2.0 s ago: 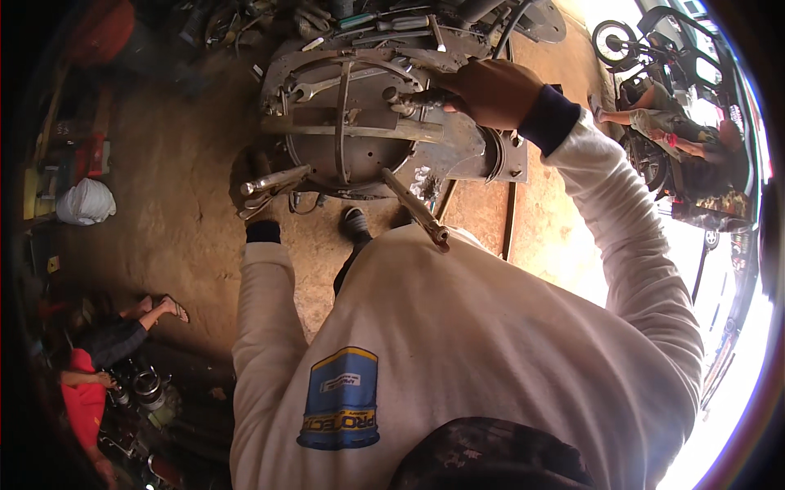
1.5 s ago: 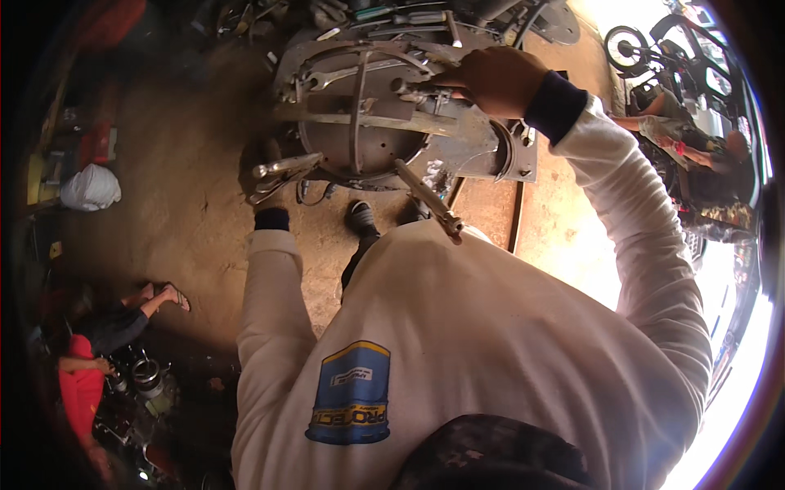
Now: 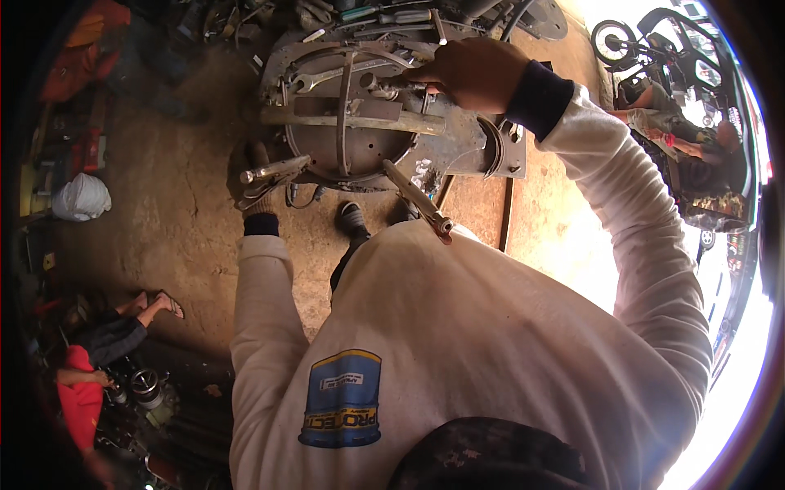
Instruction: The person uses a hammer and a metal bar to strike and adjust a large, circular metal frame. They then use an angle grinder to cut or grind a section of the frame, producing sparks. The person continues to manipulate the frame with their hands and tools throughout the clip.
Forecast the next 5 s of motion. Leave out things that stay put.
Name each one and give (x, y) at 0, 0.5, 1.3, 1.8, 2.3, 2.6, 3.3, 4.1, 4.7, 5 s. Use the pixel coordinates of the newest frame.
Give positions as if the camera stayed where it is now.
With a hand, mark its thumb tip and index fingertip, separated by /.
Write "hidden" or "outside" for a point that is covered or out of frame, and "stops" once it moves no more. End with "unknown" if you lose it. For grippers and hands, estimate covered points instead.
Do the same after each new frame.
ball-peen hammer: (400, 83) (402, 85) (420, 71) (490, 64) (370, 22) (356, 36) (408, 15) stops
curved thin metal rod: hidden hidden hidden hidden hidden hidden hidden (490, 126) (474, 117) (480, 117)
left hand: (258, 143)/(247, 138) (260, 143)/(250, 137) (257, 144)/(247, 140) (273, 167)/(257, 152) (267, 172)/(255, 171) (261, 157)/(252, 154) (266, 147)/(250, 138) (233, 203)/(220, 202) (309, 308)/(294, 300) (306, 310)/(295, 301)
right hand: (438, 88)/(414, 77) (446, 90)/(422, 84) (449, 76)/(424, 62) (502, 82)/(497, 62) (389, 34)/(381, 32) (381, 46)/(371, 43) (518, 139)/(521, 133) (492, 174)/(492, 173) (489, 154)/(491, 155) (494, 149)/(496, 152)

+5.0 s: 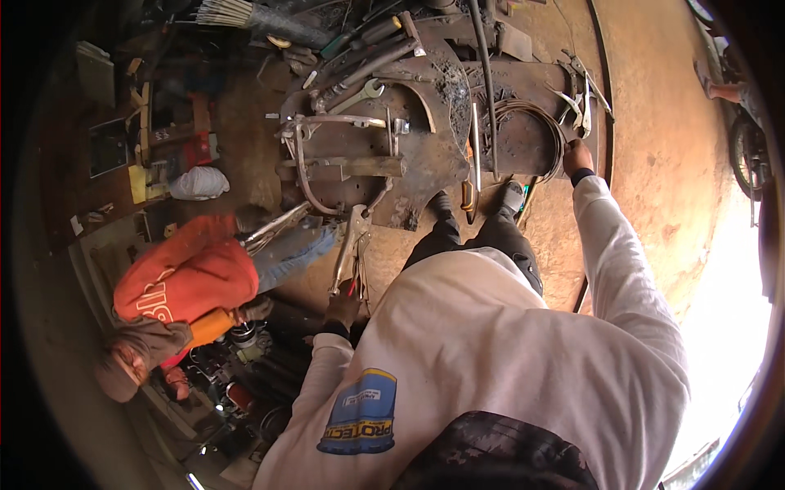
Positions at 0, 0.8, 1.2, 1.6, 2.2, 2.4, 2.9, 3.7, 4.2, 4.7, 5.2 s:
curved thin metal rod: (535, 108) (528, 56) (269, 100) (272, 92) (317, 96) (321, 94) (324, 95) (327, 94) (332, 94) (336, 99) (275, 89)
left hand: (360, 296)/(354, 287) (238, 258)/(242, 248) (201, 173)/(198, 147) (253, 131)/(257, 113) (283, 121)/(288, 107) (283, 120)/(288, 105) (283, 122)/(291, 106) (286, 121)/(294, 104) (303, 118)/(311, 94) (315, 113)/(318, 96) (243, 116)/(248, 95)
right hand: (563, 142)/(568, 145) (580, 118)/(580, 107) (335, 98)/(343, 78) (312, 93)/(314, 85) (360, 104)/(364, 90) (362, 105)/(368, 92) (365, 103)/(372, 91) (368, 103)/(370, 89) (370, 104)/(376, 90) (351, 109)/(362, 96) (277, 106)/(291, 86)

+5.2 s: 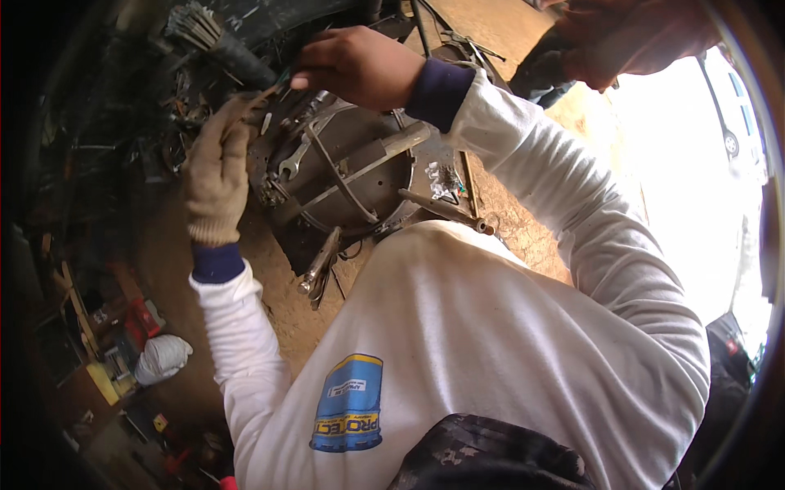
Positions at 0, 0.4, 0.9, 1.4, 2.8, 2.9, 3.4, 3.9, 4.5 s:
curved thin metal rod: (272, 91) (323, 110) (400, 125) (408, 117) (394, 118) stops
short shiny metal tube: hidden hidden (456, 130) (456, 130) (456, 130) (456, 130) (456, 130) (451, 155) (462, 155)
left hand: (242, 127)/(242, 102) (314, 161)/(323, 131) (386, 166)/(386, 150) (369, 152)/(363, 138) (385, 278)/(334, 257) (399, 318)/(377, 311) (433, 352)/(418, 345) (418, 356)/(404, 350) (392, 362)/(381, 354)
right hand: (301, 84)/(304, 70) (397, 76)/(396, 65) (458, 90)/(451, 86) (497, 152)/(494, 152) (458, 194)/(461, 189) (447, 195)/(454, 187) (426, 190)/(429, 193) (427, 177)/(431, 180) (440, 182)/(447, 183)

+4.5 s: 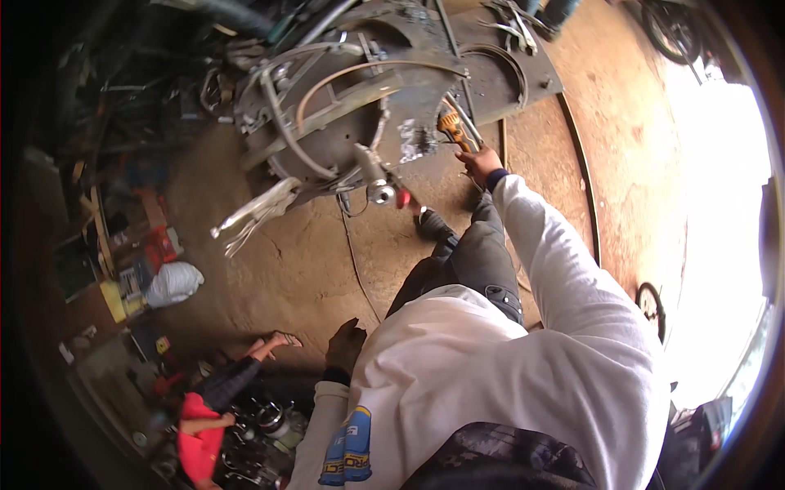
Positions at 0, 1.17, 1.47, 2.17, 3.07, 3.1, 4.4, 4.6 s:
orange angle grinder: (453, 127) (453, 125) (452, 126) (490, 167) (615, 218) (614, 216) (617, 193) (615, 178)
left hand: (361, 333)/(355, 321) (374, 310)/(366, 298) (366, 305)/(362, 291) (398, 269)/(394, 255) (599, 237)/(594, 184) (597, 238)/(593, 183) (612, 214)/(610, 176) (608, 223)/(612, 172)
right hand: (456, 153)/(465, 157) (474, 173)/(480, 172) (472, 177)/(478, 174) (515, 245)/(519, 240) (541, 275)/(545, 237) (539, 276)/(543, 236) (588, 190)/(610, 116) (580, 163)/(599, 114)

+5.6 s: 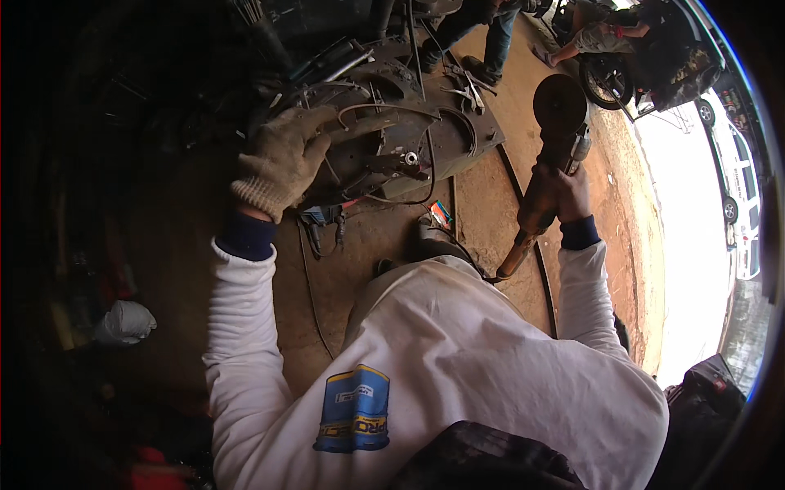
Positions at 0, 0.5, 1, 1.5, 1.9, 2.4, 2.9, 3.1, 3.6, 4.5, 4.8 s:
curved thin metal rod: (381, 105) (386, 106) (376, 104) (417, 106) (418, 101) (431, 103) (431, 103) (430, 103) (422, 102) (417, 108) (414, 110)
orange angle grinder: (552, 165) (544, 138) (515, 156) (497, 159) (497, 160) (487, 163) (484, 163) (483, 163) (491, 166) stops
left hand: (326, 137)/(330, 114) (349, 126)/(352, 115) (366, 73)/(364, 65) (427, 62)/(429, 59) (428, 59)/(426, 53) (444, 59)/(440, 55) (445, 60)/(439, 56) (445, 60)/(439, 56) (438, 54)/(435, 55) (420, 54)/(419, 61) (415, 68)/(415, 78)
right hand: (545, 165)/(545, 152) (537, 132)/(535, 120) (503, 162)/(505, 143) (485, 170)/(486, 154) (485, 172)/(487, 154) (477, 176)/(482, 156) (474, 176)/(480, 154) (473, 176)/(481, 154) (480, 180)/(481, 160) stops

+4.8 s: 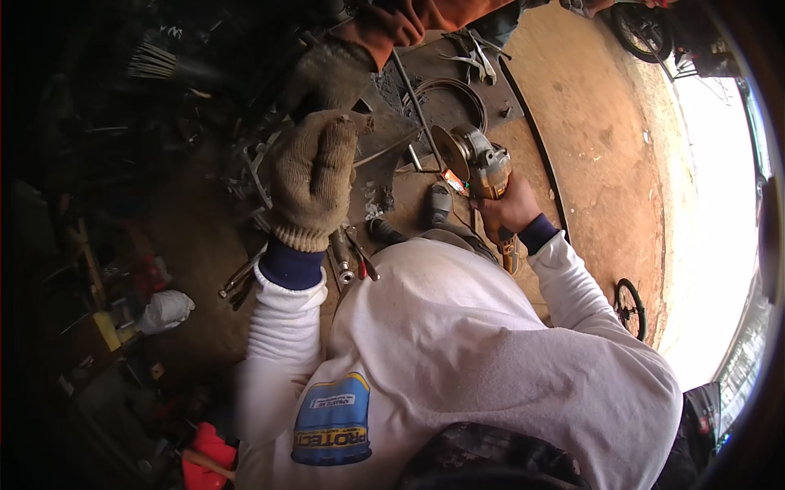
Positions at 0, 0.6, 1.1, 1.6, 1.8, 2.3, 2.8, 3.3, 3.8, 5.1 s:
curved thin metal rod: (367, 159) (386, 183) (385, 167) (385, 150) (382, 154) (385, 153) (385, 150) (387, 150) (397, 141) (383, 156)
left hand: (343, 126)/(353, 128) (377, 147)/(376, 132) (385, 153)/(382, 135) (361, 146)/(366, 138) (360, 142)/(364, 135) (362, 140)/(370, 130) (361, 135)/(365, 129) (368, 139)/(368, 129) (368, 144)/(375, 137) (360, 130)/(368, 123)
right hand: (476, 204)/(481, 172) (481, 201)/(487, 174) (483, 199)/(489, 176) (478, 201)/(482, 179) (476, 200)/(480, 172) (474, 193)/(478, 163) stops

